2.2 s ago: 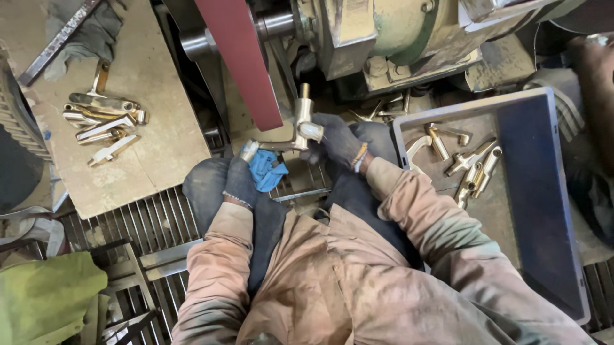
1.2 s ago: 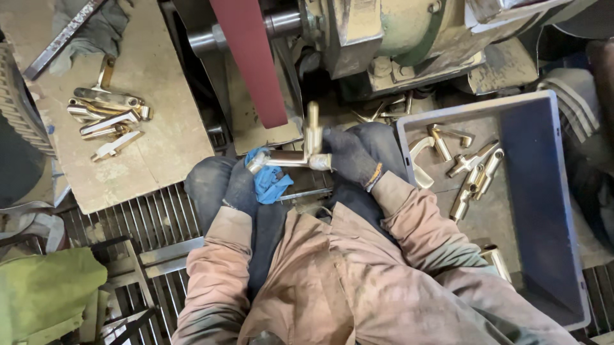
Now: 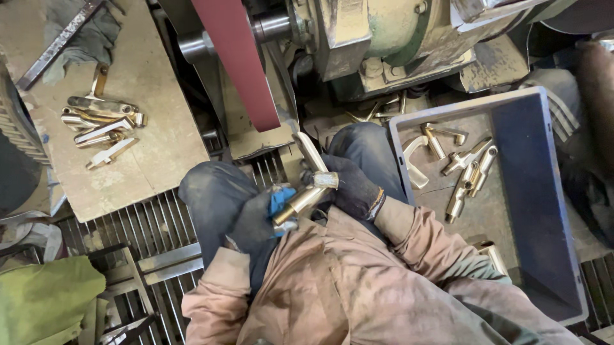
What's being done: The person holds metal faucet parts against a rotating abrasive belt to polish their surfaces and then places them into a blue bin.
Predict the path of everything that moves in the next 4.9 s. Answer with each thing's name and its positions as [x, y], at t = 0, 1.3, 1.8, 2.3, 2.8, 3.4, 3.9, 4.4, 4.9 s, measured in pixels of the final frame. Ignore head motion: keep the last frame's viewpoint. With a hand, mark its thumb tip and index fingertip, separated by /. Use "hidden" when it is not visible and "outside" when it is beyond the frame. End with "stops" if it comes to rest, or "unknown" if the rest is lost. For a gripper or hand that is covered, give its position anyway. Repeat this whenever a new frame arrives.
L-shaped brass faucet part with threaded stem: [315, 184] [270, 161] [273, 144] [269, 141] [288, 175] [307, 191] [305, 186] [303, 185] [293, 163]
blue rag: [282, 203] [257, 194] [256, 179] [254, 174] [265, 207] [281, 223] [279, 219] [276, 218] [268, 195]
left hand: [293, 224]/[290, 191] [241, 172]/[247, 159] [242, 160]/[249, 150] [242, 155]/[250, 146] [253, 192]/[261, 173] [280, 218]/[282, 190] [281, 211]/[281, 185] [270, 197]/[271, 179] [260, 170]/[263, 156]
right hand: [316, 176]/[304, 166] [285, 138]/[277, 144] [283, 133]/[274, 135] [280, 131]/[270, 134] [300, 153]/[284, 150] [310, 179]/[298, 160] [306, 177]/[294, 162] [304, 175]/[294, 155] [304, 142]/[293, 137]

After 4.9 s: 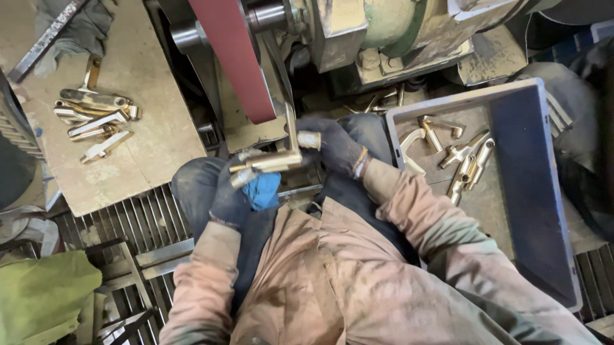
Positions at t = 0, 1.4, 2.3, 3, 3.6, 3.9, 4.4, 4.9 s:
L-shaped brass faucet part with threaded stem: [287, 157] [302, 172] [300, 167] [297, 163] [314, 158] [327, 154] [383, 160] [444, 162]
blue rag: [262, 190] [275, 205] [274, 202] [277, 200] [284, 199] [283, 195] [285, 197] [289, 197]
left hand: [254, 165]/[257, 151] [275, 191]/[273, 169] [272, 189]/[271, 167] [283, 195]/[279, 167] [293, 198]/[291, 170] [288, 191]/[287, 170] [290, 190]/[292, 174] [295, 190]/[297, 172]
right hand: [298, 136]/[287, 131] [316, 176]/[302, 157] [310, 168]/[296, 151] [310, 172]/[299, 144] [320, 158]/[304, 139] [332, 146]/[316, 137] [400, 141]/[383, 142] [446, 180]/[461, 175]

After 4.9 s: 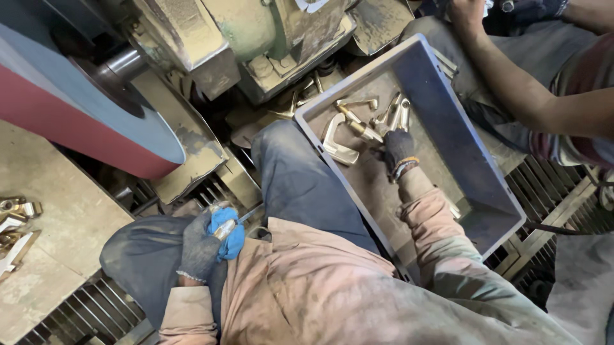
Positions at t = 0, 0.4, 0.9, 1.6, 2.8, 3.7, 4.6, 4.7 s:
L-shaped brass faucet part with threaded stem: [370, 134] [381, 119] stops
brass faucet spout with flat arm: [15, 253] [15, 253] [15, 253] [15, 253] [30, 257] [168, 247] [222, 211] [215, 222]
blue rag: [227, 233] [222, 232] [190, 240] [120, 289] [37, 276] [164, 287] [149, 288] [158, 270]
left hand: [231, 223]/[227, 204] [225, 224]/[220, 204] [185, 232]/[168, 215] [133, 277]/[92, 283] [50, 276]/[32, 282] [187, 286]/[181, 276] [169, 283]/[147, 271] [171, 272]/[156, 253]
right hand: [376, 151]/[386, 141] [393, 112]/[401, 106] [299, 146]/[294, 137] [264, 162]/[262, 152] [262, 155]/[260, 146] [224, 230]/[206, 212] [239, 237]/[216, 207] [232, 240]/[208, 215]

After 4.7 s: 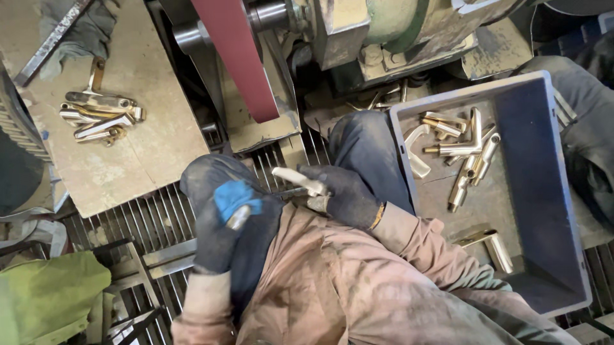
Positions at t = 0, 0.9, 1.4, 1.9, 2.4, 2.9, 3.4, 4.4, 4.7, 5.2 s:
brass faucet spout with flat arm: [299, 180] [292, 191] [291, 193] [293, 183] [291, 168] [283, 138] [281, 131] [287, 174] [286, 168] [282, 131]
blue rag: [236, 200] [254, 210] [255, 208] [267, 204] [271, 176] [269, 150] [271, 146] [263, 186] [258, 189] [255, 155]
left hand: [246, 207]/[238, 185] [253, 195]/[269, 192] [246, 194]/[260, 191] [275, 199]/[274, 180] [275, 168]/[285, 155] [266, 133]/[274, 124] [275, 137]/[278, 127] [268, 178]/[273, 163] [262, 183]/[267, 167] [261, 150]/[263, 136]
right hand: [308, 202]/[297, 170] [310, 197]/[303, 170] [308, 202]/[300, 174] [315, 194]/[309, 172] [307, 192]/[290, 179] [289, 153]/[281, 146] [284, 134]/[276, 136] [306, 193]/[290, 174] [309, 179]/[298, 153] [304, 135]/[294, 118]

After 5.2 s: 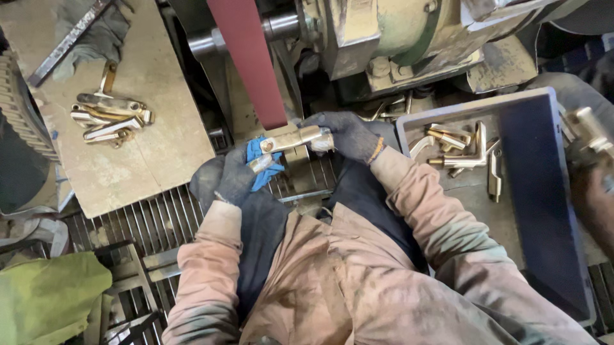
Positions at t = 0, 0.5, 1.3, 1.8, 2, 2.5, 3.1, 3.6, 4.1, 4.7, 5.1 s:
blue rag: [263, 163] [270, 152] [270, 155] [272, 156] [269, 157] [269, 156] [265, 157] [266, 155] [264, 168] stops
left hand: [269, 158]/[271, 144] [272, 141]/[274, 133] [271, 141]/[273, 132] [272, 139]/[277, 137] [268, 141]/[271, 136] [268, 139]/[272, 136] [266, 143]/[266, 135] [265, 141]/[269, 137] [268, 160]/[263, 143] [262, 146]/[265, 142] [265, 153]/[263, 142]
right hand: [312, 144]/[303, 127] [310, 123]/[303, 119] [309, 127]/[304, 115] [304, 118]/[303, 121] [305, 124]/[302, 117] [299, 118]/[297, 120] [301, 124]/[297, 115] [300, 119]/[297, 120] [305, 136]/[303, 123] [298, 124]/[297, 123] [302, 131]/[298, 121]

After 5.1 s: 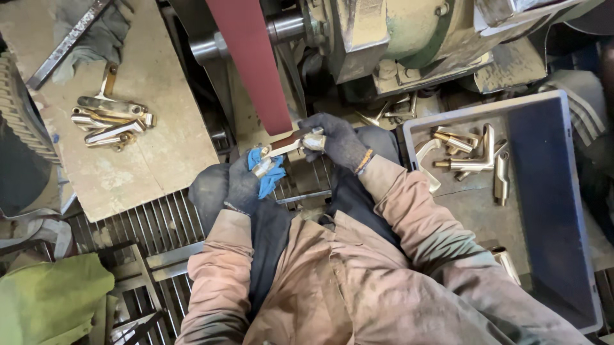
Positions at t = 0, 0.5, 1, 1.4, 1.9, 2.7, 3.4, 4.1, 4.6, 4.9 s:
brass faucet spout with flat arm: [286, 145] [285, 141] [288, 139] [284, 139] [292, 175] [293, 175] [292, 174] [294, 172] [332, 173] [367, 166]
blue rag: [267, 172] [267, 162] [271, 165] [268, 165] [268, 177] [269, 179] [269, 179] [272, 178] [278, 178] [277, 180]
left hand: [269, 160]/[267, 148] [266, 147]/[270, 143] [271, 149]/[274, 146] [267, 150]/[272, 146] [265, 159]/[270, 152] [269, 163]/[274, 154] [274, 164]/[278, 154] [277, 170]/[281, 157] [282, 174]/[287, 160] [283, 174]/[287, 161]
right hand: [307, 138]/[303, 127] [302, 127]/[299, 126] [307, 128]/[305, 123] [304, 128]/[304, 131] [305, 201]/[290, 179] [306, 200]/[291, 175] [307, 202]/[291, 175] [310, 197]/[297, 168] [341, 204]/[332, 170] [367, 199]/[370, 163]

